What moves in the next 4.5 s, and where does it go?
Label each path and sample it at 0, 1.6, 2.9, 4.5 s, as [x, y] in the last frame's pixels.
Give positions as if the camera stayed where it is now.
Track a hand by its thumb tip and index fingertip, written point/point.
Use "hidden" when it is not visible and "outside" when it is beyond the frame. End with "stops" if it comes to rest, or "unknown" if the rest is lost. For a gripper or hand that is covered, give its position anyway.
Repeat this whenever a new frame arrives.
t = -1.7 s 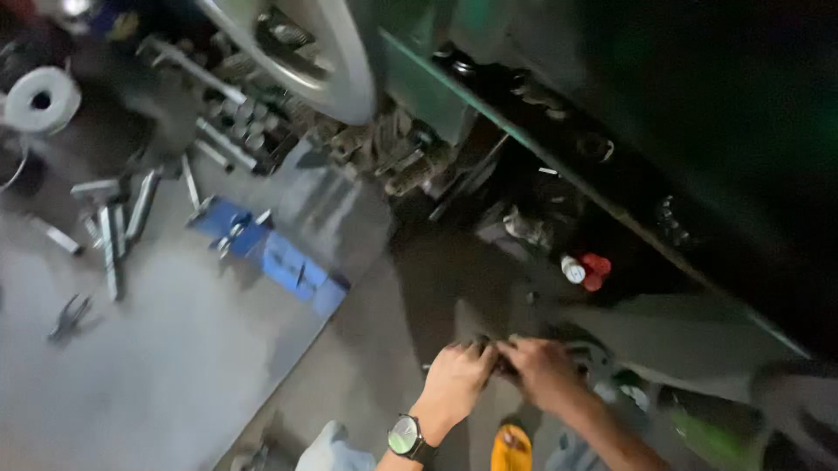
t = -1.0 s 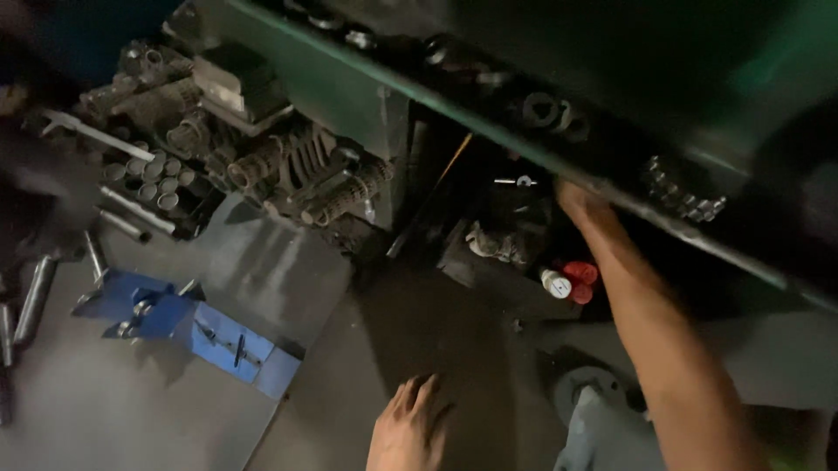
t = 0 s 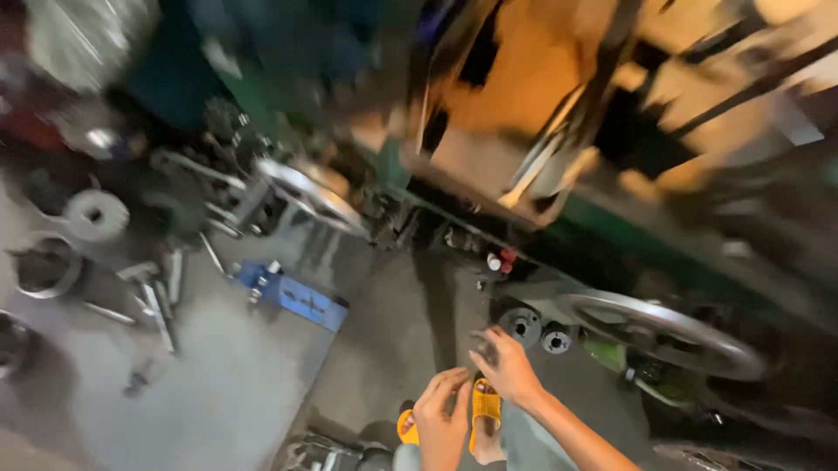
dial indicator on magnetic stand: hidden [549, 210] outside [318, 295]
left hand: [467, 388]/[466, 379] [505, 194]/[519, 188] [270, 428]/[294, 424] outside
right hand: [475, 355]/[472, 334] [606, 195]/[614, 201] outside/[294, 428] [317, 280]/[324, 264]

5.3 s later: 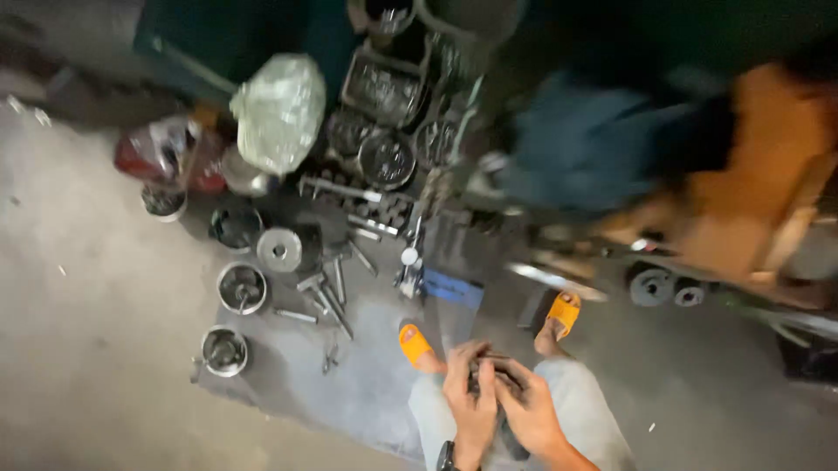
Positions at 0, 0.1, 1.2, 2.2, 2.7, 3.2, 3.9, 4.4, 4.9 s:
dark steel connecting rod: hidden hidden outside [661, 186] [537, 239] [615, 203] [717, 257] outside outside
left hand: [489, 366]/[487, 347] [522, 348]/[525, 325] outside [735, 97]/[777, 154] [599, 172]/[617, 237] [727, 179]/[741, 167] outside outside outside
right hand: [491, 387]/[483, 368] [525, 365]/[516, 346] outside/[833, 228] outside outside outside outside outside outside

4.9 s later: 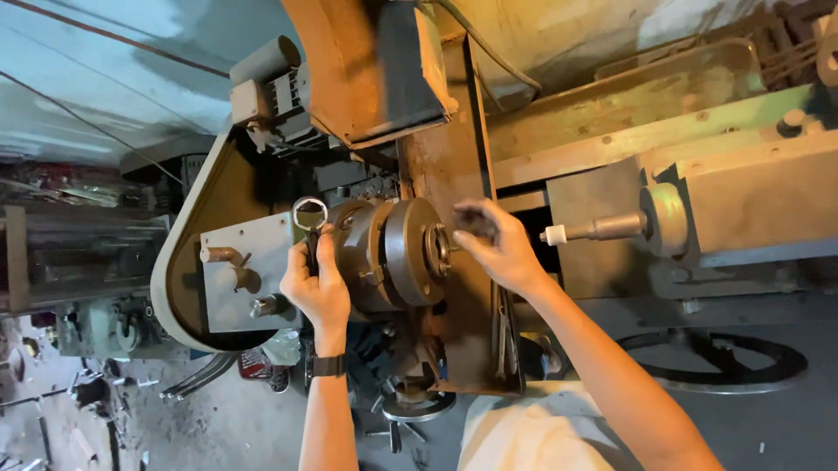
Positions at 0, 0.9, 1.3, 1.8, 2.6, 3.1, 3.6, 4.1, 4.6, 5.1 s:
dark steel connecting rod: [312, 241] [314, 240] [319, 240] [323, 247] [462, 355] [471, 353] [480, 350] [406, 309] [399, 261] [393, 253]
left hand: [323, 236]/[327, 244] [323, 234]/[328, 244] [330, 236]/[329, 246] [333, 244]/[328, 248] [464, 364]/[480, 352] [473, 363]/[467, 334] [479, 366]/[473, 337] [407, 327]/[404, 306] [410, 261]/[409, 251] [398, 257]/[392, 245]
right hand: [455, 239]/[451, 218] [432, 285]/[435, 219] [451, 310]/[456, 255] [393, 302]/[423, 232] [491, 335]/[475, 311] [499, 359]/[477, 309] [501, 357]/[482, 312] [468, 327]/[457, 279] [502, 308]/[494, 294] [423, 297]/[430, 229]

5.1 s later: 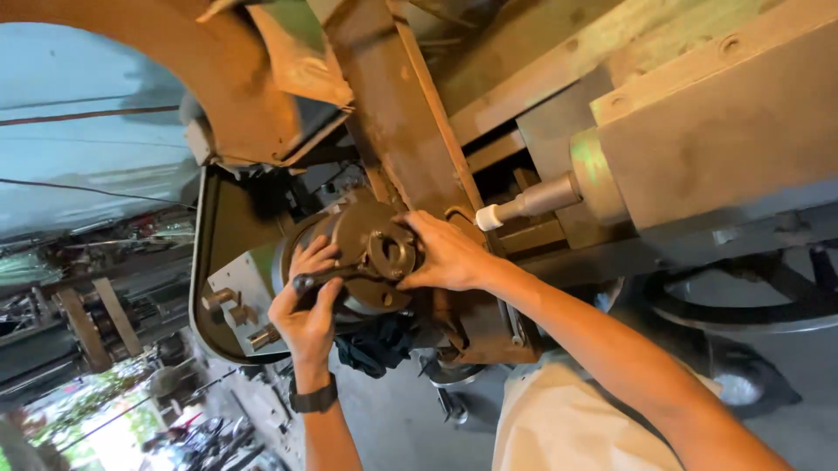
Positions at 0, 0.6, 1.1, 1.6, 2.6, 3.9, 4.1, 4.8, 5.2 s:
dark steel connecting rod: [339, 273] [334, 282] [346, 282] [349, 282] [353, 282] [383, 226] hidden hidden hidden
left hand: [345, 276]/[337, 265] [347, 282]/[333, 274] [360, 281]/[350, 271] [363, 286]/[356, 276] [365, 291]/[350, 272] [390, 236]/[376, 218] [398, 214]/[383, 205] [385, 208]/[382, 208] [398, 204]/[389, 205]
right hand: [400, 295]/[395, 218] [397, 288]/[398, 233] [409, 274]/[399, 243] [400, 295]/[389, 223] [397, 297]/[385, 222] [408, 292]/[398, 220] [407, 282]/[400, 215] [404, 274]/[400, 206] [406, 274]/[398, 211]

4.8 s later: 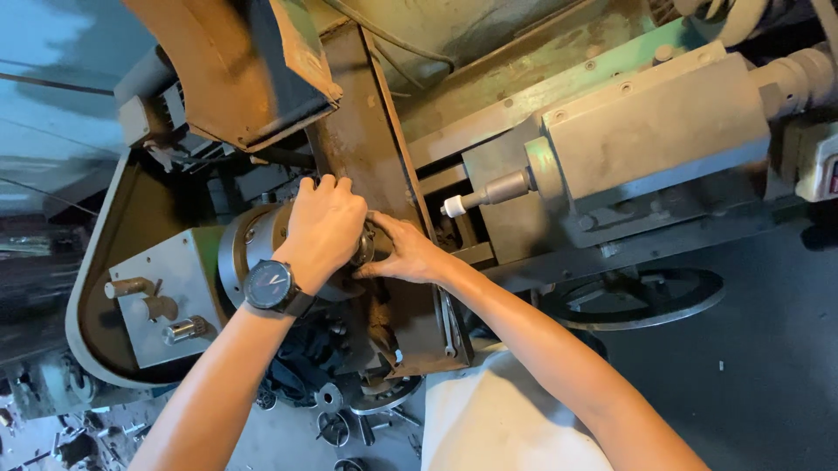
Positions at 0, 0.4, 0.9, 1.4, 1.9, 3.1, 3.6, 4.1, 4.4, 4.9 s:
round steel chuck with clamp plate: [296, 255] [296, 255] [296, 255] [296, 255] [296, 255] [290, 257] [292, 257] [268, 288] stops
slim steel wrench: [446, 326] [446, 326] [446, 326] [446, 326] [446, 326] [446, 326] [446, 326] [446, 326] [446, 326] [464, 314]
left hand: [345, 215]/[343, 214] [360, 210]/[352, 210] [370, 239]/[365, 245] [374, 244]/[368, 245] [372, 242]/[367, 245] [365, 239]/[353, 223] [368, 239]/[358, 224] [376, 289]/[365, 257] [376, 336]/[374, 330] [443, 315]/[435, 306]
right hand: [359, 278]/[358, 216] [360, 278]/[357, 220] [363, 274]/[358, 212] [367, 273]/[360, 212] [368, 270]/[359, 208] [376, 232]/[394, 239] [378, 229]/[389, 238] [422, 265]/[424, 257] [437, 293]/[440, 282] [469, 300]/[472, 288]

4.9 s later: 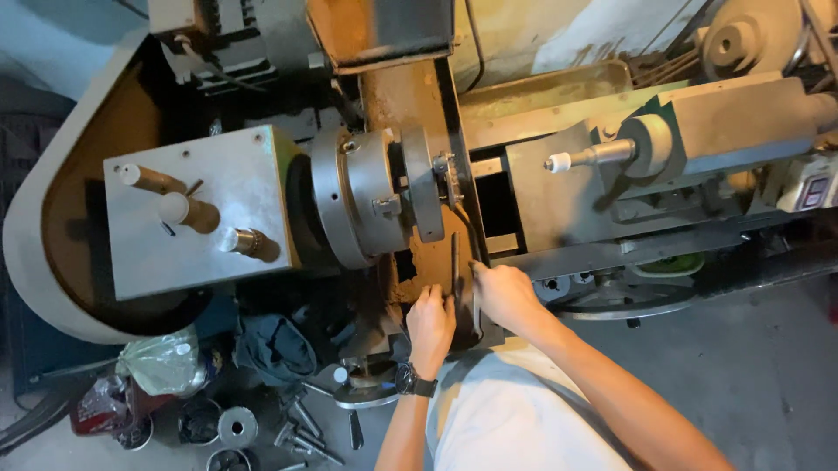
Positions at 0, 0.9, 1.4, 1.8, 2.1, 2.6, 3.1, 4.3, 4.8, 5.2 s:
round steel chuck with clamp plate: [381, 191] [381, 191] [372, 188] [369, 184] [378, 182] [367, 187] [369, 181] [369, 182] [364, 184] [375, 174]
slim steel wrench: [477, 300] [481, 275] [456, 212] [452, 208] [458, 211] [452, 208] [450, 207] [449, 205] [465, 273] [471, 302]
left hand: [451, 302]/[441, 294] [363, 241]/[369, 228] [331, 135]/[302, 137] [325, 138]/[299, 133] [341, 162]/[308, 146] [339, 178]/[290, 157] [328, 157]/[297, 144] [330, 175]/[296, 159] [329, 178]/[292, 160] [337, 168]/[304, 151]
right hand: [482, 285]/[482, 276] [478, 248]/[475, 251] [461, 220]/[454, 186] [447, 220]/[445, 182] [451, 215]/[451, 184] [456, 210]/[442, 176] [447, 219]/[445, 198] [455, 219]/[444, 191] [470, 261]/[469, 224] [433, 283]/[435, 283]

